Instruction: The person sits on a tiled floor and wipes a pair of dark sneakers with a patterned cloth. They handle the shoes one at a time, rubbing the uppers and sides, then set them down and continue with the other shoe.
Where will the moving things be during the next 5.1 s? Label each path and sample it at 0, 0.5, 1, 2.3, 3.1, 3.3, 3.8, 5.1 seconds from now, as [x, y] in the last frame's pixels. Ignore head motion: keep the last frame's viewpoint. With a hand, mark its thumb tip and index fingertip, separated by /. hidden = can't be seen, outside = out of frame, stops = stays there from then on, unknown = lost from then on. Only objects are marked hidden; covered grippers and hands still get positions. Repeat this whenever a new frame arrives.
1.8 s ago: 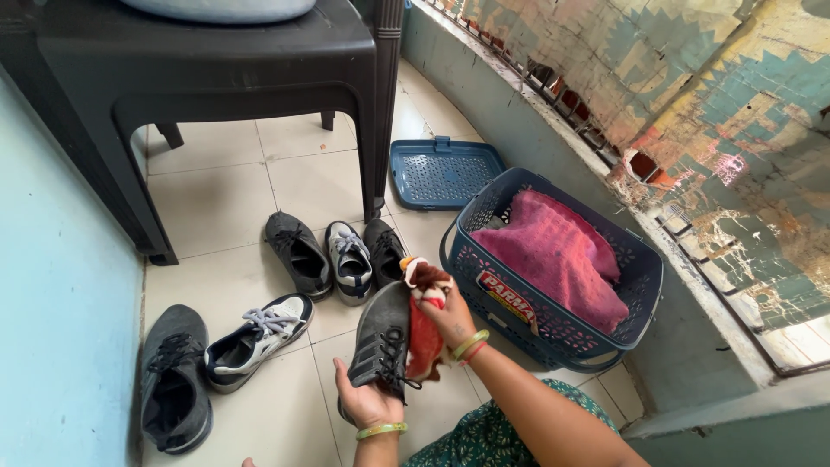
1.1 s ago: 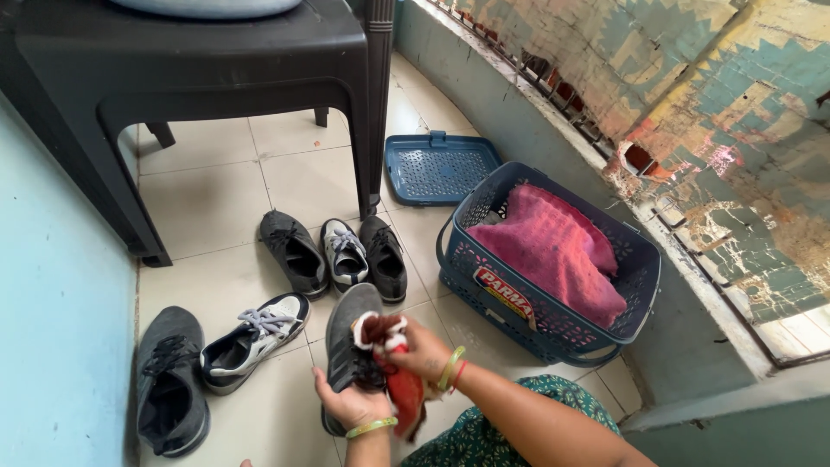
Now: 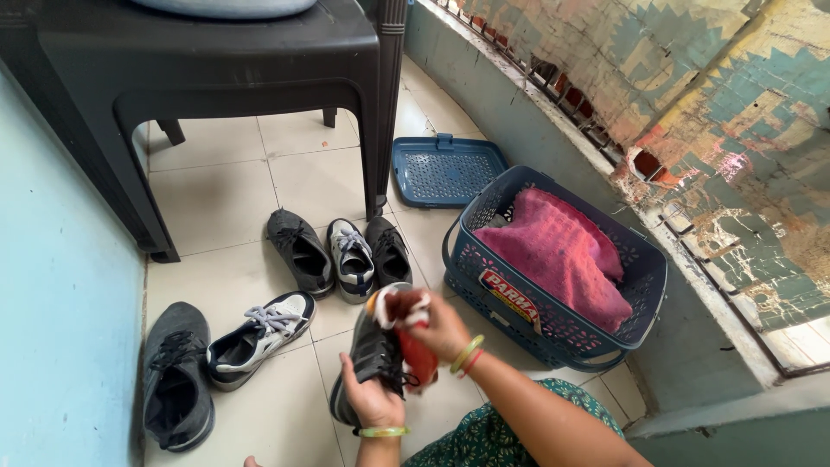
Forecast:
dark grey striped sneaker: [373, 353] [377, 369] [356, 342] [384, 365] [378, 371] [391, 359] [355, 361] [351, 362]
red, brown and white patterned cloth: [410, 331] [448, 295] [403, 349] [396, 336] [404, 365] [414, 342] [394, 370] [395, 371]
left hand: [341, 357]/[370, 334] [413, 356]/[403, 382] [371, 342]/[383, 345] [385, 354]/[394, 360] [363, 357]/[379, 348] [401, 353]/[405, 369] [310, 371]/[344, 341] [311, 374]/[341, 342]
right hand: [405, 330]/[401, 301] [441, 288]/[451, 262] [397, 350]/[394, 311] [388, 340]/[377, 318] [394, 355]/[380, 336] [406, 334]/[394, 311] [395, 376]/[380, 351] [399, 378]/[386, 355]

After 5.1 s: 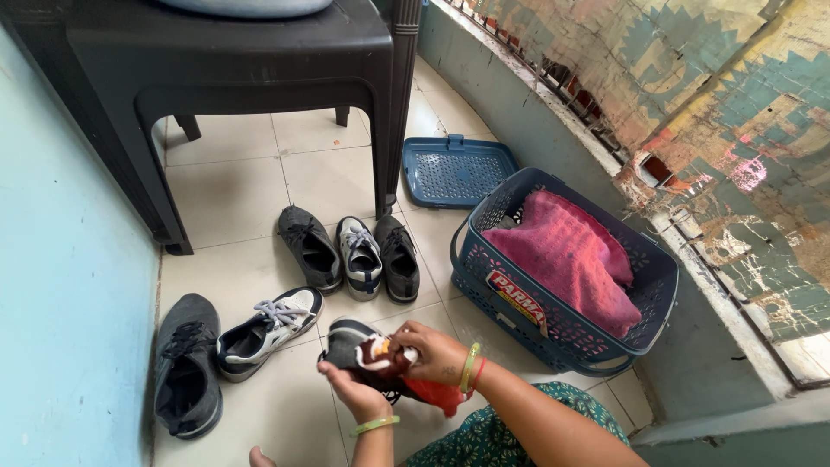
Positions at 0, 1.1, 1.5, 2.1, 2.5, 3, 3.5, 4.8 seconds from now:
dark grey striped sneaker: [358, 358] [360, 357] [363, 352] [373, 335] [375, 330] [413, 310] [419, 283] [419, 283]
red, brown and white patterned cloth: [402, 368] [404, 368] [408, 371] [445, 312] [453, 329] [493, 309] [472, 329] hidden
left hand: [319, 368]/[349, 338] [321, 370]/[349, 340] [335, 359]/[357, 337] [331, 357]/[355, 346] [359, 345]/[347, 342] [425, 350]/[393, 319] [438, 343]/[414, 324] [427, 284]/[416, 266]
right hand: [405, 375]/[394, 352] [403, 378]/[393, 355] [405, 371]/[395, 352] [440, 300]/[448, 282] [454, 303]/[463, 286] [510, 288]/[511, 279] [480, 297]/[484, 284] [447, 352]/[460, 357]

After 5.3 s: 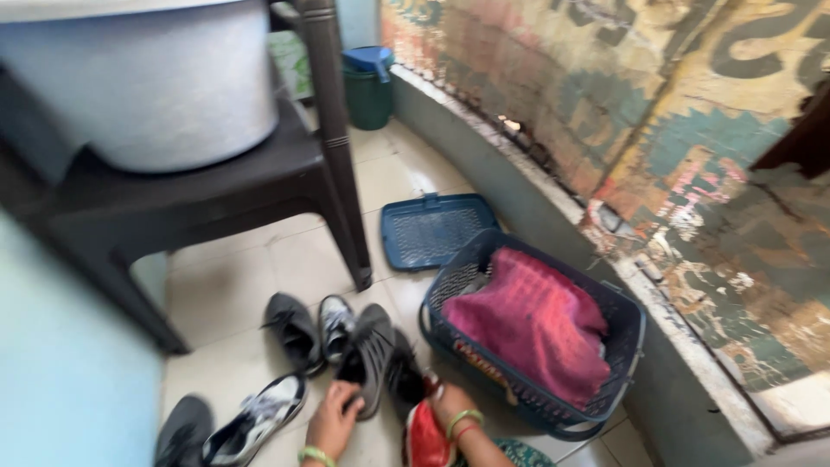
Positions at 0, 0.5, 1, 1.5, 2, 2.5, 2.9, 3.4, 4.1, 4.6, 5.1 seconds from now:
dark grey striped sneaker: [368, 358] [346, 428] [351, 445] [353, 445] [352, 449] [324, 465] outside outside [328, 464] [336, 456] [329, 443]
red, brown and white patterned cloth: [425, 431] [404, 437] outside outside [383, 439] [386, 457] [356, 457] outside [337, 466] [363, 446] [402, 431]
left hand: [361, 401]/[357, 388] [331, 449]/[330, 444] [299, 453]/[332, 448] [303, 446]/[326, 441] [341, 444]/[348, 451] outside outside outside/[330, 465] outside/[326, 465] outside/[320, 460] outside/[307, 455]
right hand: [431, 386]/[436, 388] [392, 420]/[416, 384] outside/[389, 435] outside/[388, 449] [383, 430]/[380, 390] [380, 464]/[399, 410] outside/[351, 436] outside outside outside/[350, 439] [406, 425]/[415, 393]

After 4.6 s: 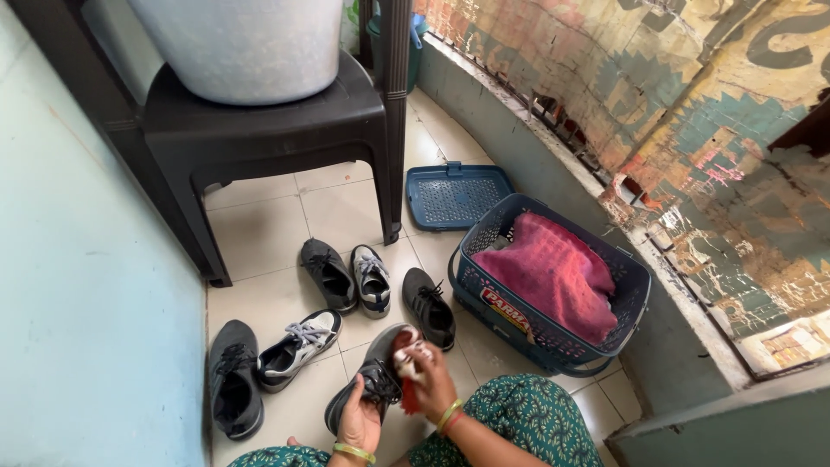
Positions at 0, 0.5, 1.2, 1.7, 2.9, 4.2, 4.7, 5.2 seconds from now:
dark grey striped sneaker: [373, 379] [367, 369] [375, 385] [396, 400] [391, 387] stops
red, brown and white patterned cloth: [411, 361] [441, 356] [425, 368] [485, 358] stops
left hand: [358, 376]/[375, 368] [344, 373]/[363, 364] [365, 375]/[385, 373] [366, 355]/[386, 384] [387, 389]/[375, 384] [384, 375]/[387, 369] stops
right hand: [410, 379]/[405, 351] [448, 348]/[457, 323] [423, 349]/[426, 341] [427, 395]/[421, 384] [404, 394]/[408, 391] [394, 388]/[406, 381] [397, 381]/[400, 375] [396, 383]/[400, 375]

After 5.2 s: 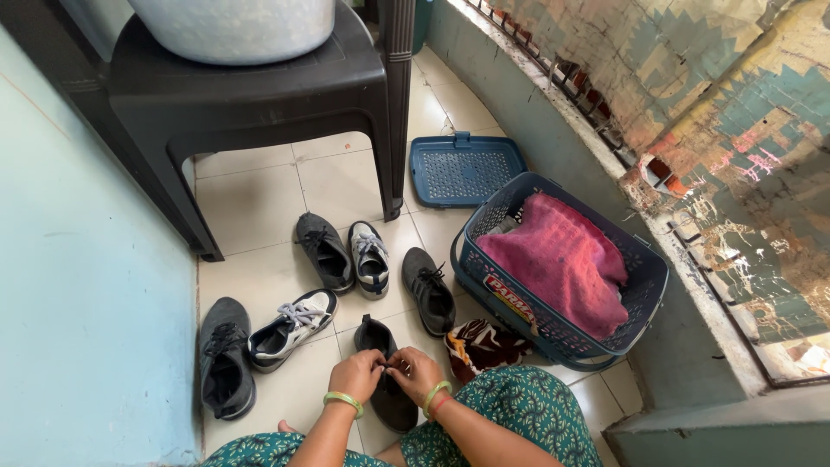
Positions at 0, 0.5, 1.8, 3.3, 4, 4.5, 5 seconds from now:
right hand: [389, 371]/[394, 362] [389, 367]/[393, 360] [417, 349]/[412, 353] [388, 378]/[396, 374] [394, 395]/[404, 395] [417, 397]/[418, 388] [447, 368]/[446, 361]

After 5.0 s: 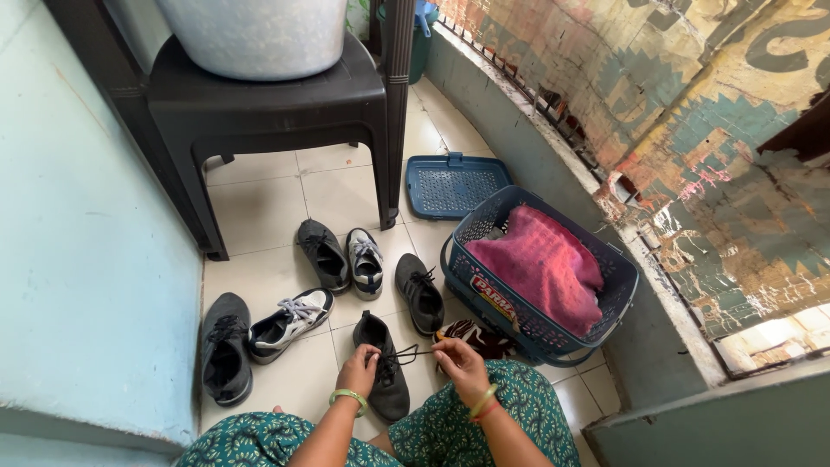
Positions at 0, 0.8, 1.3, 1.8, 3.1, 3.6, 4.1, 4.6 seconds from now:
left hand: [376, 355]/[375, 354] [362, 339]/[364, 335] [293, 334]/[276, 318] [378, 366]/[377, 348] [379, 370]/[372, 338] [383, 354]/[382, 349] [383, 353]/[380, 348] [377, 353]/[380, 347]
right hand: [434, 356]/[433, 350] [441, 376]/[438, 362] [416, 364]/[415, 350] [397, 359]/[385, 345] [400, 356]/[395, 346] [397, 364]/[394, 345] [397, 358]/[392, 346] [400, 353]/[394, 344]

